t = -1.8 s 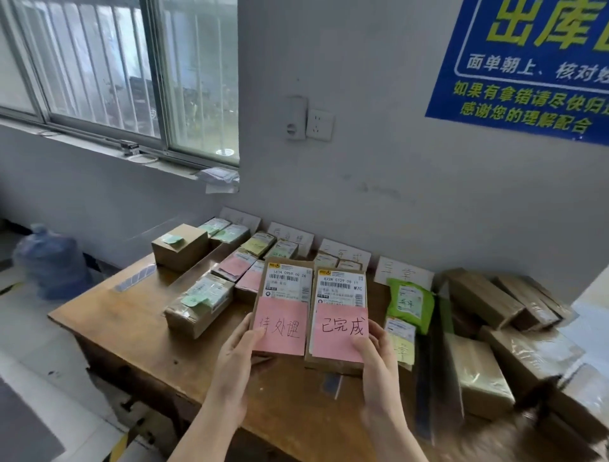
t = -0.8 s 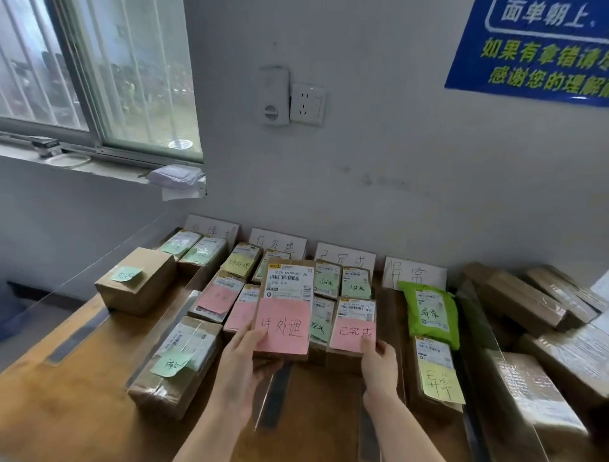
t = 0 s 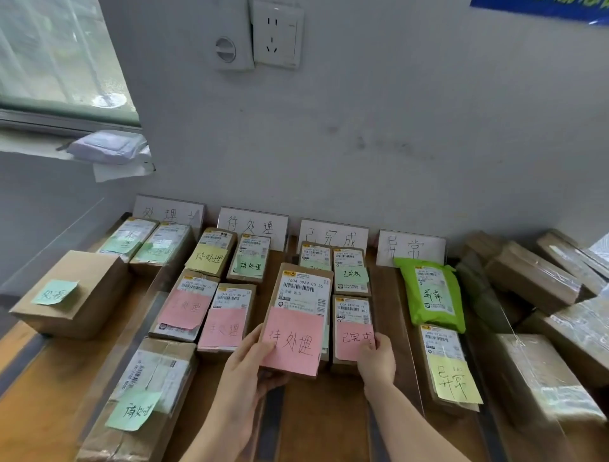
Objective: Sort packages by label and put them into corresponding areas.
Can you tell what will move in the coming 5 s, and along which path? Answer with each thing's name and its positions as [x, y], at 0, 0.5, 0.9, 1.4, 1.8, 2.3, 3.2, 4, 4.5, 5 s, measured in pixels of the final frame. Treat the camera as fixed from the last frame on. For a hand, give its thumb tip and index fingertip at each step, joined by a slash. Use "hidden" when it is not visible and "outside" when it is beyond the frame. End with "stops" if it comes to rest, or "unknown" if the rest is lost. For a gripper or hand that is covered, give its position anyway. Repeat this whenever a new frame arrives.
cardboard box with pink 待处理 note: [297, 321] [292, 312] [236, 330] [180, 360] [198, 398] [207, 403] [207, 412] stops
left hand: [272, 342]/[276, 326] [271, 337]/[272, 320] [210, 357]/[215, 337] [126, 394]/[144, 374] outside/[150, 407] outside/[157, 413] [196, 402]/[216, 383] outside/[556, 456] outside outside
right hand: [370, 343]/[376, 334] [331, 294]/[333, 286] [238, 346]/[271, 305] [183, 375]/[217, 346] [206, 409]/[234, 384] [216, 419]/[232, 396] [264, 424]/[282, 377] outside outside outside

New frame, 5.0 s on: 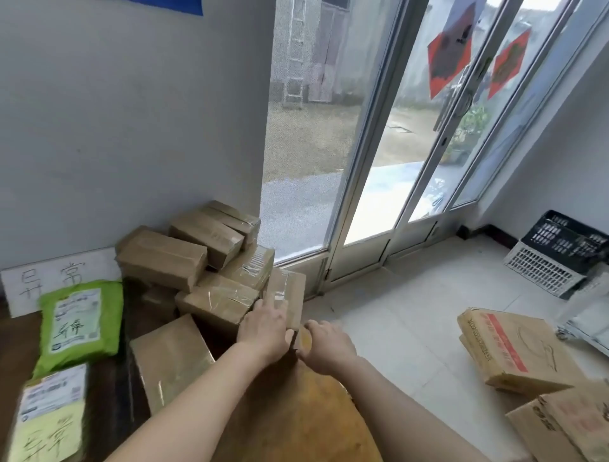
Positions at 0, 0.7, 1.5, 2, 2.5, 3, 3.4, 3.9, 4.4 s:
cardboard box with pink 异常 note: [284, 297] [269, 307] [238, 307] [219, 323] [147, 405] outside hidden hidden hidden
cardboard box with pink 已完成 note: [297, 338] [293, 305] [289, 291] [263, 288] [219, 347] outside outside outside outside
left hand: [294, 326]/[285, 298] [249, 314]/[277, 305] [214, 325]/[237, 308] [201, 339]/[216, 327] [173, 455]/[120, 388] unknown
right hand: [298, 338]/[301, 325] [268, 330]/[281, 304] [315, 295]/[295, 305] [283, 291]/[262, 299] [218, 311]/[209, 338] outside outside outside outside

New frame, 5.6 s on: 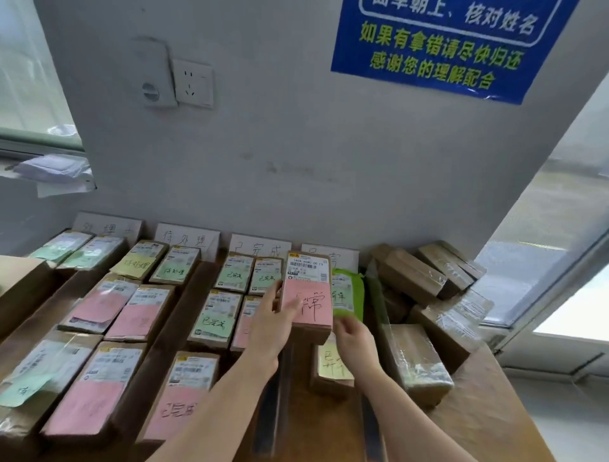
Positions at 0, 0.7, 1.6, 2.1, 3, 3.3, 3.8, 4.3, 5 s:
cardboard box with pink 异常 note: [307, 294] [320, 296] [325, 294] [320, 288] [307, 287] stops
left hand: [303, 295]/[286, 277] [321, 295]/[301, 282] [321, 291]/[306, 278] [348, 300]/[317, 281] [323, 299]/[298, 283] [320, 303]/[301, 282] [319, 314]/[309, 287] [342, 317]/[336, 303] [427, 343]/[422, 322]
right hand: [333, 315]/[331, 319] [320, 360]/[356, 325] [352, 312]/[342, 301] [346, 303]/[338, 290] [335, 306]/[328, 305] [334, 306]/[328, 303] [342, 314]/[341, 299] [374, 320]/[374, 304] [471, 358]/[473, 341]

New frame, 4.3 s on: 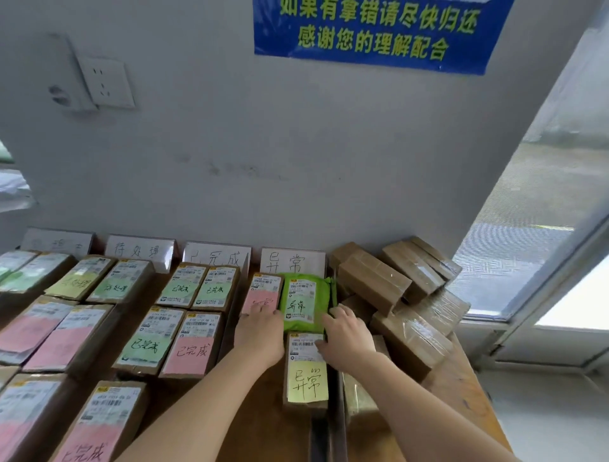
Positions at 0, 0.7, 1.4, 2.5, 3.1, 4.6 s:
cardboard box with green 处理中 note and shipping label: [364, 391] [364, 391] [348, 380] [403, 451] outside [353, 459]
cardboard box with yellow 已完成 note: [412, 340] [412, 340] [420, 340] [473, 442] [494, 458] [493, 436]
left hand: [281, 335]/[278, 318] [373, 362]/[371, 337] [405, 393]/[380, 346] outside/[404, 436] outside/[386, 452] outside
right hand: [317, 336]/[321, 316] [426, 376]/[432, 354] [426, 379]/[428, 341] [469, 461]/[471, 416] outside/[492, 416] outside/[480, 412]

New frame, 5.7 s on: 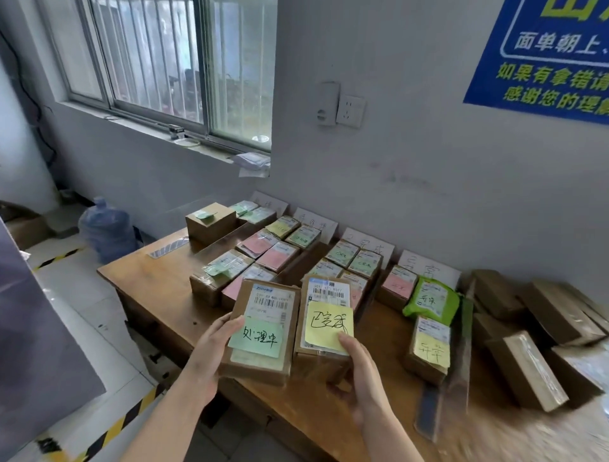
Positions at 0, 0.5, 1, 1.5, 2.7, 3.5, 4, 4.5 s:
cardboard box with green 处理中 note and shipping label: [261, 331] [256, 275] [263, 258] [252, 256] [194, 193] [196, 190] [204, 204] [210, 206]
cardboard box with yellow 已完成 note: [325, 322] [317, 313] [327, 323] [329, 324] [339, 317] stops
left hand: [248, 317]/[249, 314] [248, 269]/[252, 270] [260, 260]/[266, 264] [256, 262]/[263, 264] [197, 202]/[206, 205] [195, 230]/[208, 219] stops
right hand: [334, 337]/[336, 337] [322, 316]/[329, 324] [327, 323]/[336, 337] [332, 325]/[343, 338] [206, 209]/[222, 209] [214, 212]/[223, 216] [219, 226]/[232, 231] [215, 233]/[230, 227]

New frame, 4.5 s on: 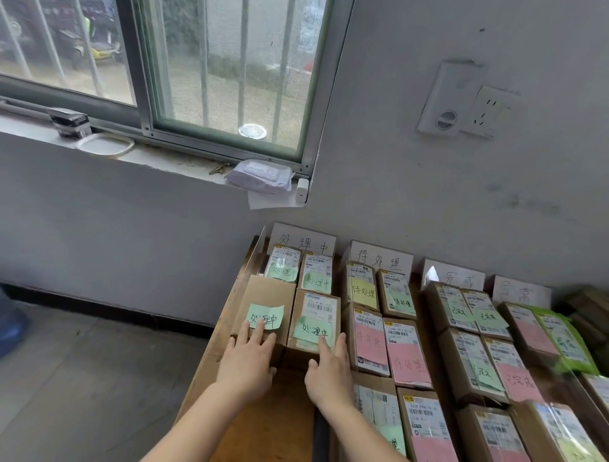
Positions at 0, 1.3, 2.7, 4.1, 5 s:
cardboard box with green 处理中 note and shipping label: [314, 324] [418, 386] hidden hidden hidden
left hand: [276, 362]/[275, 323] outside outside outside outside
right hand: [313, 355]/[322, 329] outside outside outside outside

